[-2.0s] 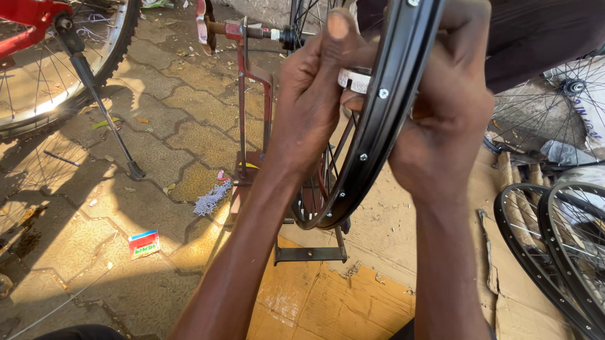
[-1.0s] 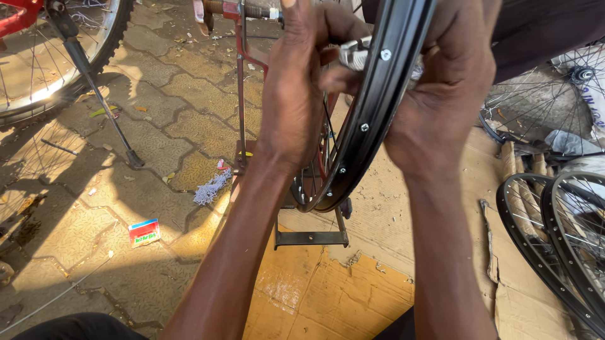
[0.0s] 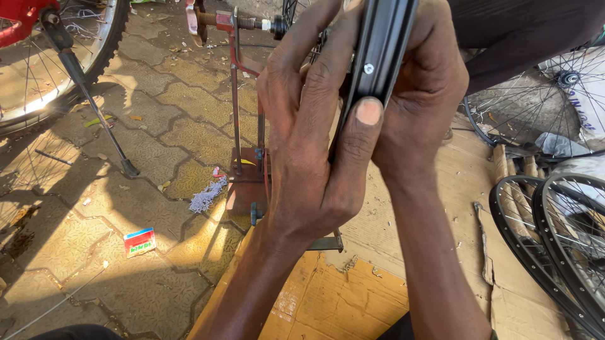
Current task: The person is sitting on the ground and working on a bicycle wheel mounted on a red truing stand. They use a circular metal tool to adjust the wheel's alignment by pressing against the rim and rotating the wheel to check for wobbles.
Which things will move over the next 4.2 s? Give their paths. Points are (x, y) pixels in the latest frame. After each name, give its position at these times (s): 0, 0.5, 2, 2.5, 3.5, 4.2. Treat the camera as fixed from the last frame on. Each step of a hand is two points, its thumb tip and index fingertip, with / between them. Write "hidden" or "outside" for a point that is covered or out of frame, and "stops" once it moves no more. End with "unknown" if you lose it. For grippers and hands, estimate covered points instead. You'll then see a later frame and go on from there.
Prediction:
black spoked bicycle wheel: (371, 71) (373, 73) (314, 126) (310, 123) stops
left hand: (372, 98)/(350, 32) (367, 103)/(352, 37) (311, 204)/(297, 189) (311, 202)/(298, 191) (310, 207)/(296, 194) (303, 211)/(297, 202)
right hand: (337, 62)/(374, 54) (361, 67)/(364, 62) (328, 240)/(341, 231) stops

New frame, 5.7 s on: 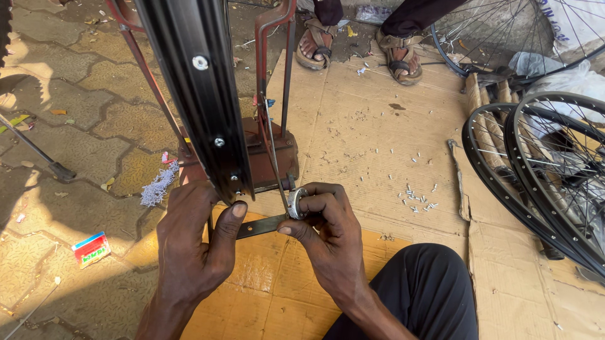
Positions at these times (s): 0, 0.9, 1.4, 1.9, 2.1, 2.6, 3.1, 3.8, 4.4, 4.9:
black spoked bicycle wheel: (208, 99) (212, 93) (219, 73) (235, 99) (235, 93) (233, 79) (240, 74) outside (213, 16) (251, 31)
left hand: (239, 205)/(235, 193) (247, 201)/(227, 185) (226, 133)/(199, 107) outside outside outside outside (217, 15)/outside (222, 49)/(206, 0) (198, 128)/(157, 49)
right hand: (280, 226)/(293, 213) (285, 221)/(298, 208) (237, 109)/(241, 60) outside outside outside outside (243, 2)/outside (266, 74)/(268, 29) (283, 89)/(284, 50)

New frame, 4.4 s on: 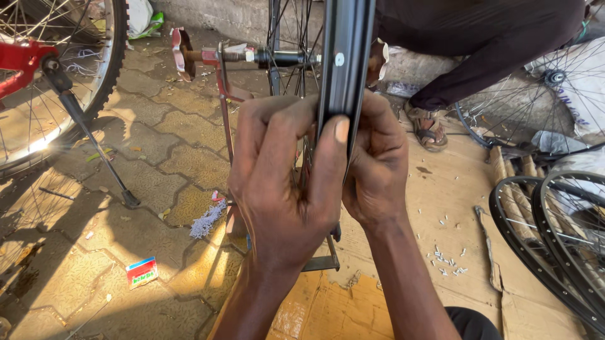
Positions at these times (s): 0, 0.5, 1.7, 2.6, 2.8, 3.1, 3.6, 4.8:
black spoked bicycle wheel: (333, 99) (337, 102) (343, 106) (330, 131) (335, 133) (331, 134) (312, 143) (283, 155)
round silver spoke wrench: hidden hidden hidden (321, 47) (330, 110) (339, 171) (347, 232) (343, 243)
left hand: (337, 121)/(327, 88) (317, 172)/(292, 117) (336, 148)/(316, 67) (288, 46)/(333, 85) (306, 33)/(349, 76) (297, 85)/(302, 60) (261, 196)/(283, 203) (303, 234)/(285, 224)
right hand: (344, 134)/(349, 102) (355, 146)/(358, 117) (334, 70)/(315, 43) (331, 83)/(340, 70) (323, 94)/(348, 92) (343, 89)/(357, 85) (334, 248)/(343, 246) (329, 263)/(337, 251)

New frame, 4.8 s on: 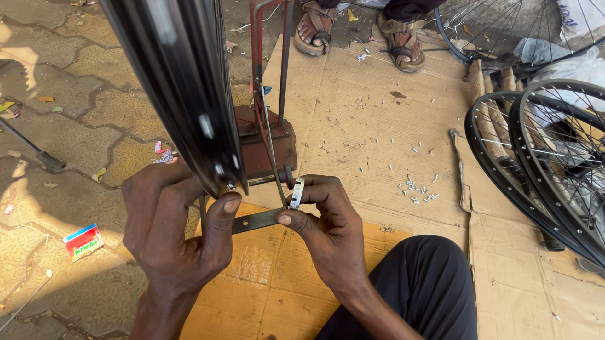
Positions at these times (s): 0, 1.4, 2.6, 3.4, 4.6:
black spoked bicycle wheel: (194, 94) (197, 98) (191, 99) (190, 93) (191, 46)
round silver spoke wrench: (297, 194) (296, 194) (296, 194) (297, 193) (291, 153)
left hand: (237, 192)/(214, 183) (235, 194)/(212, 189) (209, 203)/(195, 186) (233, 194)/(224, 181) (236, 197)/(224, 179)
right hand: (282, 218)/(290, 204) (281, 219)/(291, 205) (281, 218)/(291, 204) (282, 217)/(291, 204) (291, 170)/(295, 133)

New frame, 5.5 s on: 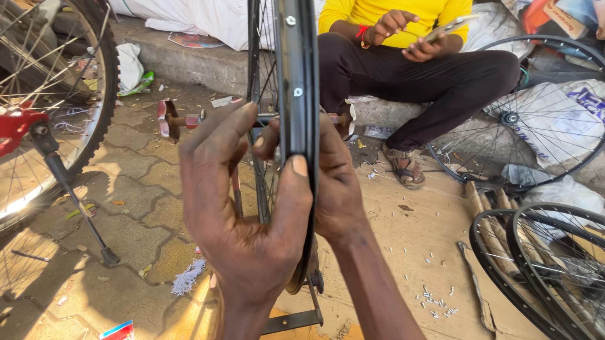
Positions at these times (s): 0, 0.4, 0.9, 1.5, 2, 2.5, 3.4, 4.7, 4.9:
black spoked bicycle wheel: (291, 132) (290, 141) (272, 146) (266, 143) (286, 135) (284, 134) (292, 141) (310, 108) (301, 109)
round silver spoke wrench: (290, 192) (271, 160) hidden hidden hidden hidden (270, 145) (260, 150) (259, 151)
left hand: (289, 167)/(248, 113) (254, 162)/(278, 136) (238, 128)/(285, 144) (281, 251)/(261, 224) (287, 204)/(265, 159) (272, 204)/(258, 151) (233, 166)/(248, 157) (274, 171)/(257, 121) (272, 165)/(247, 117)
right hand: (293, 157)/(281, 130) (264, 160)/(318, 155) (292, 178)/(292, 155) (302, 163)/(309, 148) (285, 196)/(277, 165) (280, 207)/(283, 176) (273, 183)/(289, 169) (269, 149)/(296, 151) (263, 152)/(295, 157)

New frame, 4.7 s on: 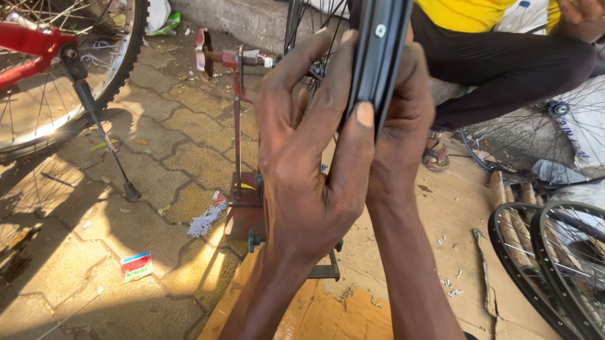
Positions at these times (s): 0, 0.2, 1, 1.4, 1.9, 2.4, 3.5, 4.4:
black spoked bicycle wheel: (367, 71) (357, 70) (322, 134) (318, 144) (328, 157) (329, 160) (333, 132) (333, 132)
round silver spoke wrench: (331, 99) (330, 99) (381, 212) (342, 263) (345, 266) (345, 266) (431, 174) hidden
left hand: (352, 117)/(343, 62) (354, 110)/(339, 55) (260, 204)/(281, 199) (249, 217)/(260, 207) (298, 226)/(287, 209) (322, 240)/(302, 224) (229, 138)/(201, 115) (223, 47)/(231, 65)
right hand: (339, 99)/(365, 105) (336, 99)/(365, 110) (378, 221)/(368, 221) (322, 280)/(328, 267) (327, 281)/(333, 267) (326, 280)/(333, 267) (409, 190)/(417, 177) (371, 38)/(367, 44)

